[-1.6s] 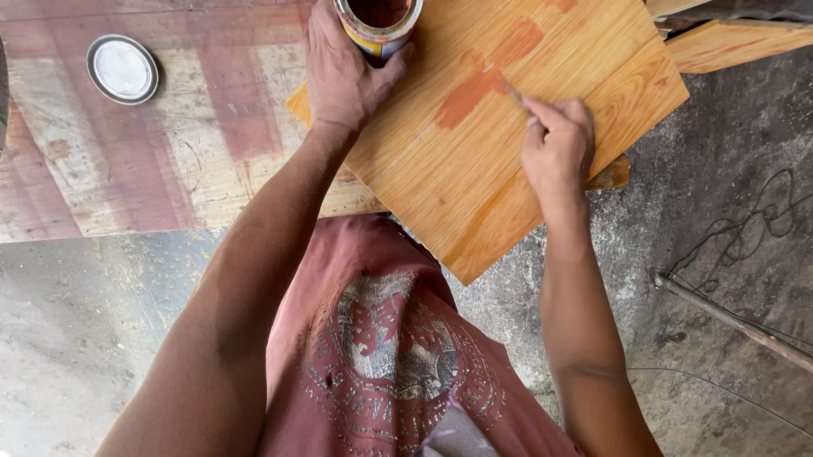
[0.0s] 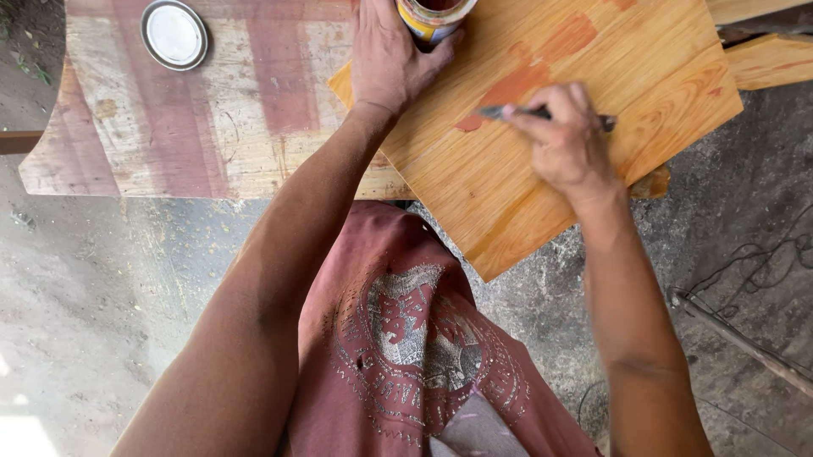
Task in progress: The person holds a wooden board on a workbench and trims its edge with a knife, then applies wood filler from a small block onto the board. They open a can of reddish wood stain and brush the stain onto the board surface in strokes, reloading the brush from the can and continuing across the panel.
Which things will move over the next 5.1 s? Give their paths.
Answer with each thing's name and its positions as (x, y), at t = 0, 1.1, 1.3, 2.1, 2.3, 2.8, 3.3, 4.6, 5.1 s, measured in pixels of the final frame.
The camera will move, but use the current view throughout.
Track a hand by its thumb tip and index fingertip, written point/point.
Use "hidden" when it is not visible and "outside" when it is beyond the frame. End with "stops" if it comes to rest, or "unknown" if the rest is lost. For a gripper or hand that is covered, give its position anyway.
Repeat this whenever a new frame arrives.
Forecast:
open can of reddish wood filler: (434, 15) (426, 27) (413, 77) (425, 62) (430, 58) (432, 60) (426, 60) (404, 70) (329, 98)
small knife: (523, 114) (436, 176) (481, 156) (475, 165) (418, 190) (445, 185) (511, 147) (475, 242) (565, 265)
left hand: (454, 34)/outside (457, 32)/(410, 2) (426, 93)/(416, 51) (431, 92)/(392, 12) (435, 93)/(390, 11) (433, 96)/(394, 15) (433, 98)/(389, 15) (426, 96)/(382, 23) (334, 123)/(320, 75)
right hand: (528, 119)/(510, 112) (457, 198)/(447, 177) (484, 184)/(483, 163) (475, 190)/(472, 169) (446, 204)/(436, 185) (472, 200)/(467, 177) (508, 182)/(505, 160) (487, 268)/(484, 250) (565, 287)/(571, 270)

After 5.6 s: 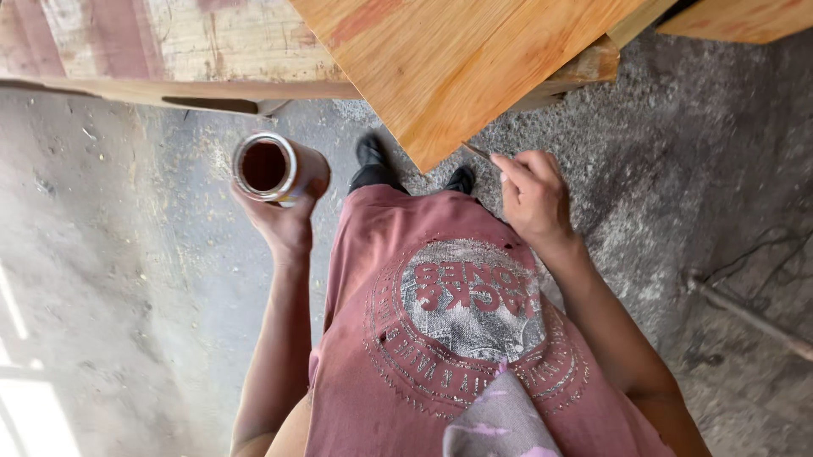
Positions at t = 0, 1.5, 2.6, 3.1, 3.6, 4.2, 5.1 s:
open can of reddish wood filler: (276, 169) (347, 227) (329, 184) (337, 184) (345, 183) (342, 193) (340, 190)
small knife: (483, 154) outside outside outside outside outside (442, 1)
left hand: (316, 184)/(251, 155) (388, 211)/(324, 227) (375, 172)/(303, 182) (384, 175)/(311, 181) (392, 172)/(318, 179) (391, 181)/(318, 192) (385, 178)/(309, 193)
right hand: (504, 173)/(495, 154) (518, 9)/outside (515, 8)/outside outside outside outside (465, 9)/outside

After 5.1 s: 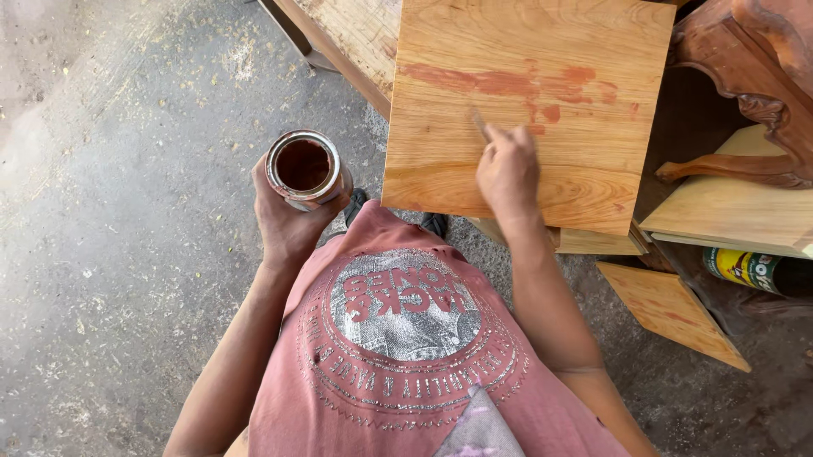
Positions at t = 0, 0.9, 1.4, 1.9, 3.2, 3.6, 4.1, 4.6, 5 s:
open can of reddish wood filler: (307, 170) (355, 182) (319, 185) (312, 181) (341, 160) stops
small knife: (481, 126) (431, 166) (454, 147) (445, 154) (518, 227) (544, 231) (514, 232) (510, 227) (536, 224)
left hand: (346, 192)/(284, 150) (359, 206)/(328, 152) (344, 207)/(296, 161) (336, 209)/(285, 157) (357, 195)/(331, 136) stops
right hand: (491, 144)/(489, 127) (460, 178)/(455, 170) (480, 167)/(469, 151) (466, 173)/(457, 156) (531, 257)/(532, 237) (544, 249)/(545, 234) (531, 244)/(526, 230) (527, 242)/(525, 229) (537, 246)/(540, 226)

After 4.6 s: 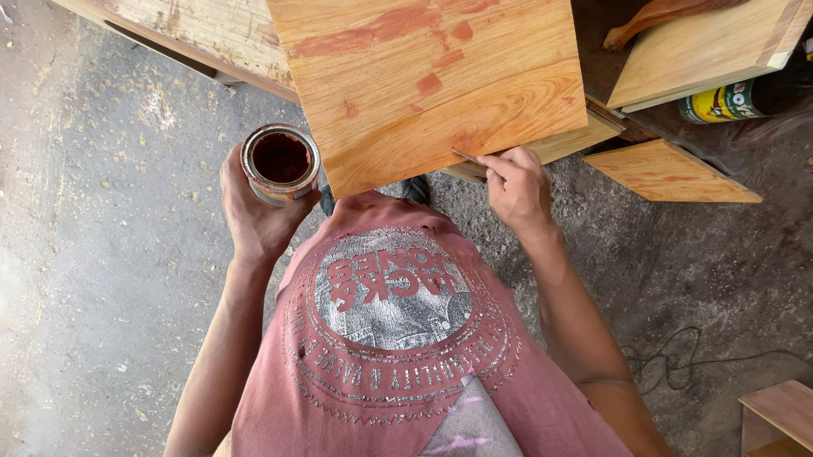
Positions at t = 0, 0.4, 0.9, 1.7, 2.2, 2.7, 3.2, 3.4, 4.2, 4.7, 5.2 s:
open can of reddish wood filler: (281, 164) (280, 161) (278, 160) (282, 159) (289, 155) (289, 151) (270, 154) (265, 153) (251, 167) (236, 175) (240, 176)
small knife: (471, 159) (495, 145) (482, 149) (504, 125) (497, 135) (464, 165) (464, 145) (478, 143) (410, 185) (430, 162) (479, 179)
left hand: (314, 192)/(255, 142) (313, 190)/(255, 140) (311, 187)/(252, 138) (317, 186)/(256, 138) (326, 183)/(265, 131) (327, 177)/(265, 127) (311, 175)/(244, 133) (309, 175)/(237, 132) (292, 189)/(221, 147) (277, 193)/(210, 156) (283, 191)/(216, 156)
right hand: (494, 166)/(486, 154) (505, 165)/(500, 145) (495, 177)/(488, 159) (497, 155)/(496, 137) (495, 162)/(495, 143) (488, 180)/(487, 160) (471, 176)/(468, 158) (478, 175)/(474, 159) (426, 204)/(421, 188) (431, 192)/(426, 178) (484, 195)/(481, 180)

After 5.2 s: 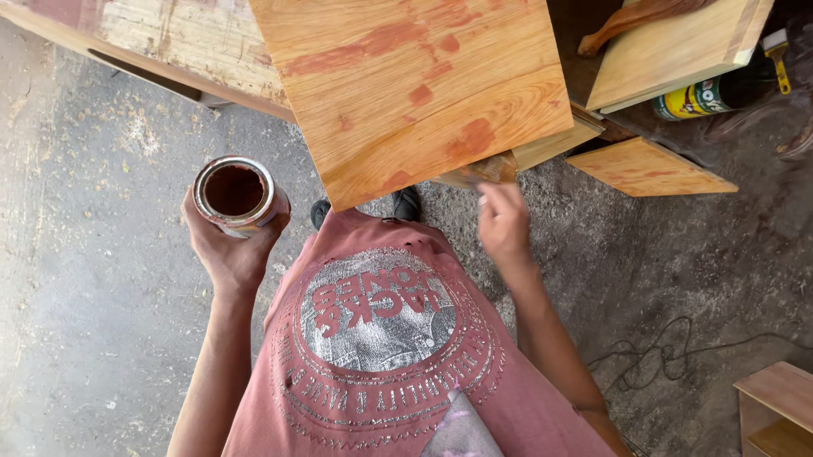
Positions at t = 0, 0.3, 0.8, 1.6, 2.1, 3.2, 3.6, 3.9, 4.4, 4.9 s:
open can of reddish wood filler: (240, 196) (254, 189) (257, 186) (254, 187) (250, 188) (248, 189) (250, 186) stops
small knife: (475, 185) (477, 165) (501, 146) (444, 182) (487, 152) (454, 180) (501, 152) (510, 140) (544, 110) (505, 122)
left hand: (284, 208)/(215, 176) (298, 206)/(229, 169) (301, 205)/(230, 167) (297, 202)/(225, 167) (293, 202)/(222, 168) (289, 202)/(219, 171) (293, 199)/(224, 167) stops
right hand: (481, 200)/(477, 187) (480, 192)/(476, 176) (507, 165)/(507, 146) (468, 195)/(460, 176) (485, 185)/(483, 167) (468, 186)/(462, 168) (504, 173)/(502, 156) (519, 160)/(519, 141) (540, 140)/(546, 117) (528, 144)/(527, 123)

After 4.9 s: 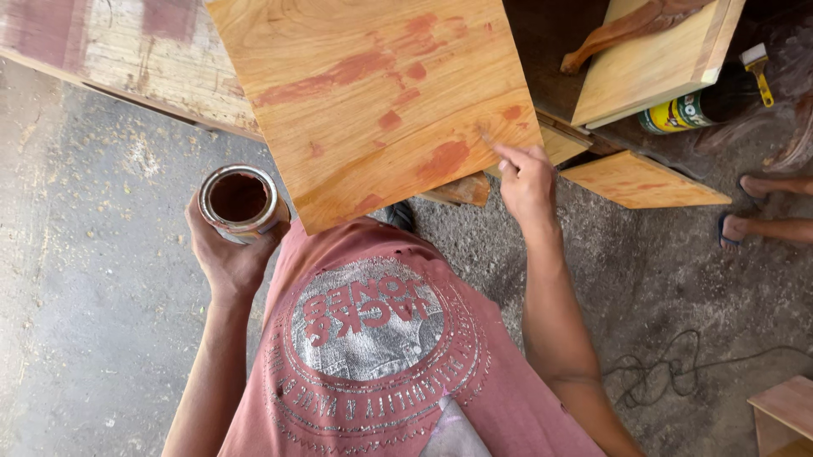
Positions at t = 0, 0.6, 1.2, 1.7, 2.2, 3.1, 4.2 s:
open can of reddish wood filler: (243, 203) (239, 207) (237, 215) (191, 224) (130, 233) (67, 58) outside
small knife: (489, 140) (502, 158) (456, 173) (328, 207) (258, 241) (374, 231) (411, 296)
left hand: (284, 216)/(216, 184) (283, 220)/(215, 189) (279, 223)/(217, 202) (240, 231)/(193, 193) (212, 235)/(150, 191) (155, 97)/(53, 45) (300, 172)/(315, 155)
right hand: (511, 159)/(510, 140) (506, 179)/(505, 160) (463, 197)/(459, 178) (349, 221)/(329, 203) (291, 260)/(270, 242) (373, 248)/(388, 237) (401, 314)/(416, 309)

